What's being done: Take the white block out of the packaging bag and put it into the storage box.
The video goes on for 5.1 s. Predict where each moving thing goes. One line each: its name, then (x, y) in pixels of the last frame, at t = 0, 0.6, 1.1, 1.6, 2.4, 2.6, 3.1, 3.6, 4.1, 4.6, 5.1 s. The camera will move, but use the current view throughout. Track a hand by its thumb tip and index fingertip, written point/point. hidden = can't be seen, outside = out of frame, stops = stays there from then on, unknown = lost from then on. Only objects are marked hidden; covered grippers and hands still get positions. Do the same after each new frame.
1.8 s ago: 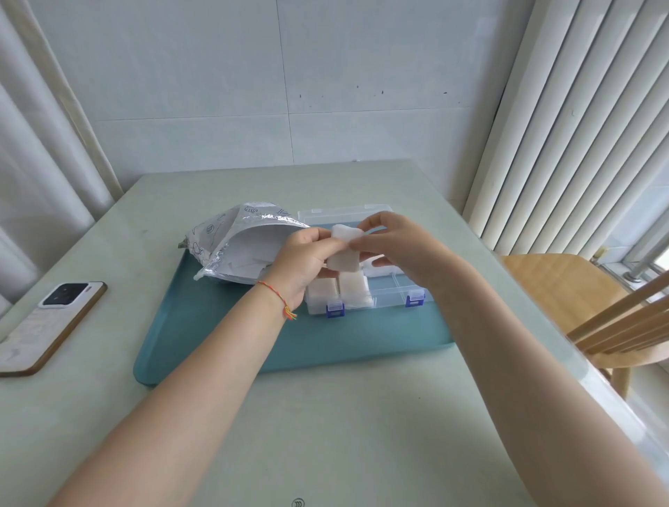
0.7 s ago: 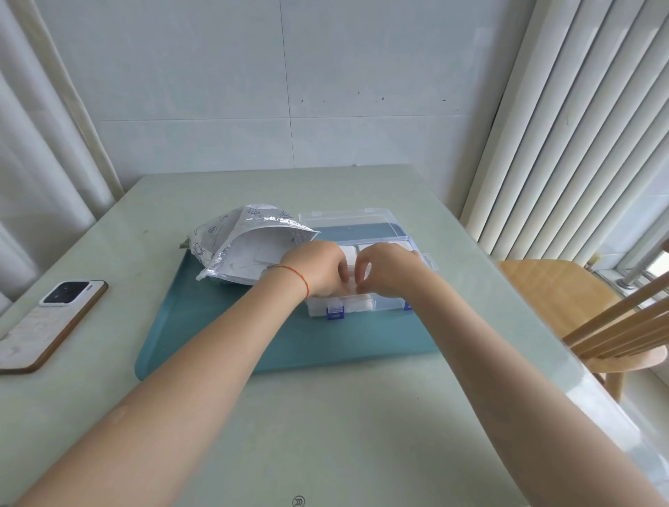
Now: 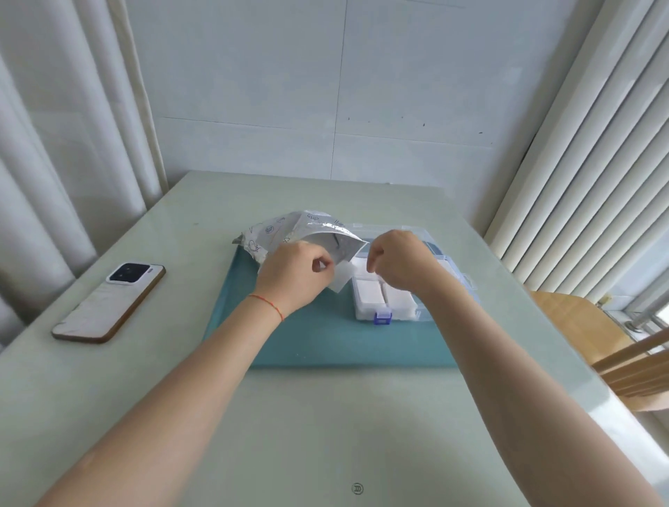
thin white pad: (342, 275) (359, 257) (394, 281) (398, 296) stops
left hand: (325, 263)/(330, 268) (352, 258)/(349, 271) (394, 272)/(387, 282) (390, 294)/(380, 298) (409, 302)/(394, 289) (374, 253)/(368, 257) (287, 242)/(302, 227) (289, 239)/(302, 226) (312, 274)/(306, 289) (321, 267)/(315, 269) (334, 256)/(334, 264)
right hand: (387, 259)/(371, 268) (394, 255)/(379, 261) (402, 269)/(407, 283) (402, 290)/(419, 298) (403, 300)/(400, 287) (396, 256)/(393, 260) (317, 273)/(314, 264) (324, 246)/(311, 251) (332, 255)/(334, 257) (350, 243)/(343, 245) (351, 254)/(354, 252)

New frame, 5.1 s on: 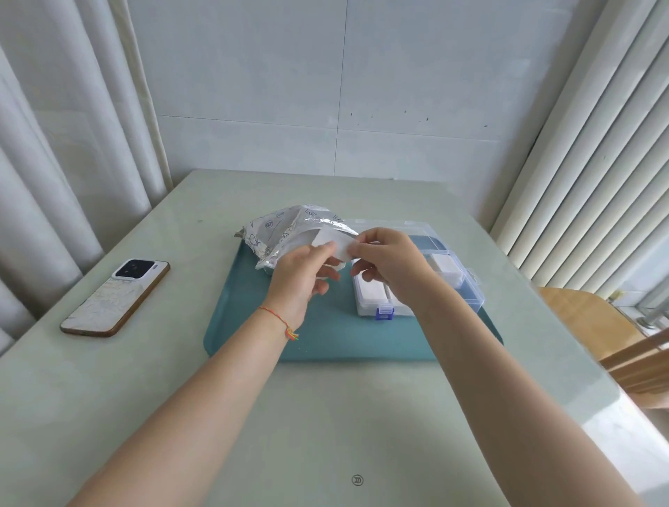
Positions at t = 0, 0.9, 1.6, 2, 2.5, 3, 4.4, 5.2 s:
stack of white pads: (333, 244) (322, 264) (307, 285) (309, 283) (313, 276) (312, 269) (300, 285) (313, 287)
left hand: (335, 251)/(335, 258) (308, 273)/(322, 270) (295, 290)/(309, 286) (296, 289)/(310, 285) (303, 282)/(314, 278) (302, 267)/(313, 271) (314, 264)/(318, 263) (338, 272)/(335, 258)
right hand: (352, 249)/(355, 246) (340, 257)/(341, 257) (318, 264)/(339, 256) (346, 254)/(337, 255) (345, 251)/(345, 262) (329, 265)/(335, 279) (296, 307)/(310, 258) (309, 301)/(297, 225)

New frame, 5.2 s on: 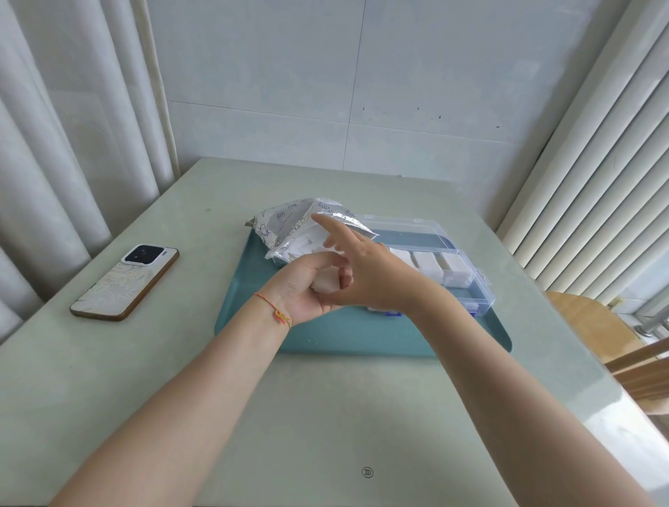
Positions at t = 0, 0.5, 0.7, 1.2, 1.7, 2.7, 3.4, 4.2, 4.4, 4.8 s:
stack of white pads: (326, 279) (334, 281) (349, 265) (356, 252) (437, 252) (429, 293) (411, 290) stops
left hand: (352, 266)/(350, 251) (364, 260)/(358, 252) (366, 273)/(363, 258) (373, 267)/(379, 243) (414, 249)/(412, 251) (404, 281)/(408, 280) (306, 268)/(312, 276) (302, 266)/(312, 269) (299, 266)/(310, 270) (319, 233)/(331, 244)
right hand: (322, 294)/(313, 216) (329, 296)/(314, 213) (348, 255)/(329, 226) (369, 240)/(356, 241) (427, 248)/(429, 248) (414, 282)/(414, 281) (330, 259)/(321, 248) (342, 247)/(341, 249) (346, 243)/(348, 241) (359, 240)/(366, 239)

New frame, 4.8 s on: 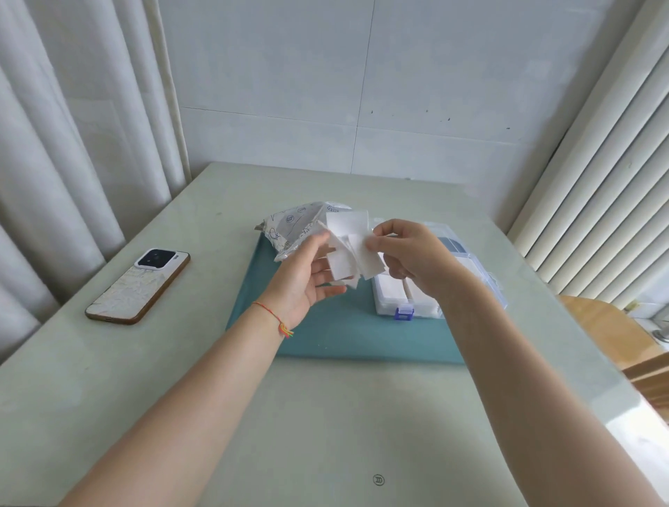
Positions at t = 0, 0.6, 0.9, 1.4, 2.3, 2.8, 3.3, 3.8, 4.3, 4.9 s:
stack of white pads: (350, 246) (349, 258) (346, 261) (347, 252) (355, 280) (356, 283) (359, 276) (361, 280) (352, 267) (312, 284)
left hand: (330, 237)/(342, 248) (339, 250)/(348, 246) (338, 257)/(342, 249) (338, 262)/(344, 257) (356, 273)/(368, 273) (352, 277)/(367, 280) (351, 289)/(370, 280) (346, 278)/(371, 278) (349, 249)/(374, 263) (329, 272)/(334, 268)
right hand: (369, 245)/(377, 243) (378, 255)/(383, 257) (374, 263)/(380, 264) (393, 241)/(396, 244) (371, 271)/(374, 271) (377, 266)/(380, 266) (374, 268)/(374, 267) (372, 278)/(381, 280) (366, 259)/(371, 258) (344, 287)/(345, 255)

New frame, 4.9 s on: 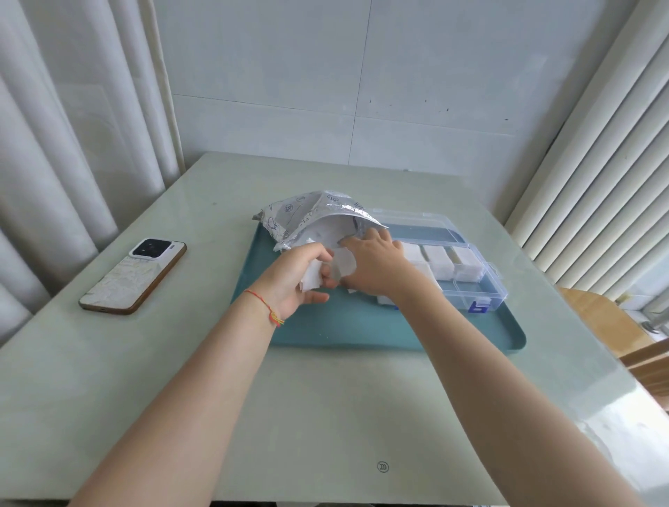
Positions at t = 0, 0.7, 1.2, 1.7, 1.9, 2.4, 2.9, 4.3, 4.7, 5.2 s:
stack of white pads: (313, 273) (314, 264) (312, 271) (318, 269) (342, 268) (362, 261) (386, 244) (391, 216) (389, 217) (374, 211)
left hand: (329, 260)/(335, 256) (327, 226)/(342, 247) (331, 250)/(336, 258) (339, 234)/(342, 252) (339, 219)/(376, 253) (378, 247)/(390, 230) (405, 246)/(405, 233) (400, 242)/(403, 223) (405, 243)/(409, 225) (407, 227)/(398, 225)
right hand: (344, 277)/(345, 244) (361, 237)/(366, 241) (342, 266)/(339, 247) (373, 227)/(369, 230) (358, 242)/(355, 247) (350, 285)/(352, 189) (367, 272)/(368, 178) (374, 217)/(373, 200) (377, 208)/(374, 205) (384, 196)/(361, 204)

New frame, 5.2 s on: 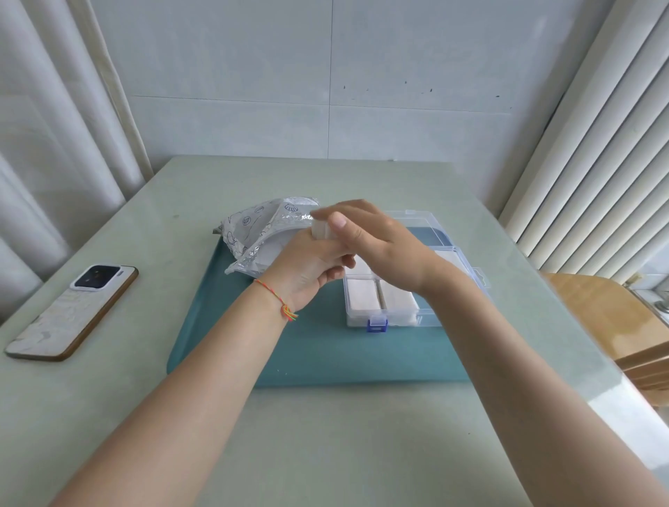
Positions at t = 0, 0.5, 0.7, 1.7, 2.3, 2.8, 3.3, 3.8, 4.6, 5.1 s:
silver foil packaging bag: (267, 233) (267, 233) (267, 233) (267, 233) (267, 233) (276, 234) (271, 226) (281, 231) (269, 235) (269, 235)
stack of white pads: (324, 230) (357, 251) (394, 250) (430, 300) (428, 310) stops
stack of white pads: hidden hidden hidden hidden hidden hidden hidden (316, 248) (339, 259) (340, 248)
left hand: (368, 244)/(360, 240) (385, 260)/(385, 250) (415, 249)/(421, 249) (404, 288)/(412, 293) (344, 259)/(342, 272) (241, 260)/(253, 236) (250, 246)/(267, 227) (256, 253)/(266, 240) (319, 264)/(322, 274) (320, 254)/(335, 252)
right hand: (335, 211)/(315, 219) (369, 237)/(354, 235) (393, 235)/(393, 243) (436, 293)/(431, 287) (388, 249)/(381, 257) (298, 258)/(301, 251) (281, 237)/(286, 237) (330, 254)/(329, 250) (364, 256)/(368, 260) (356, 245)/(358, 242)

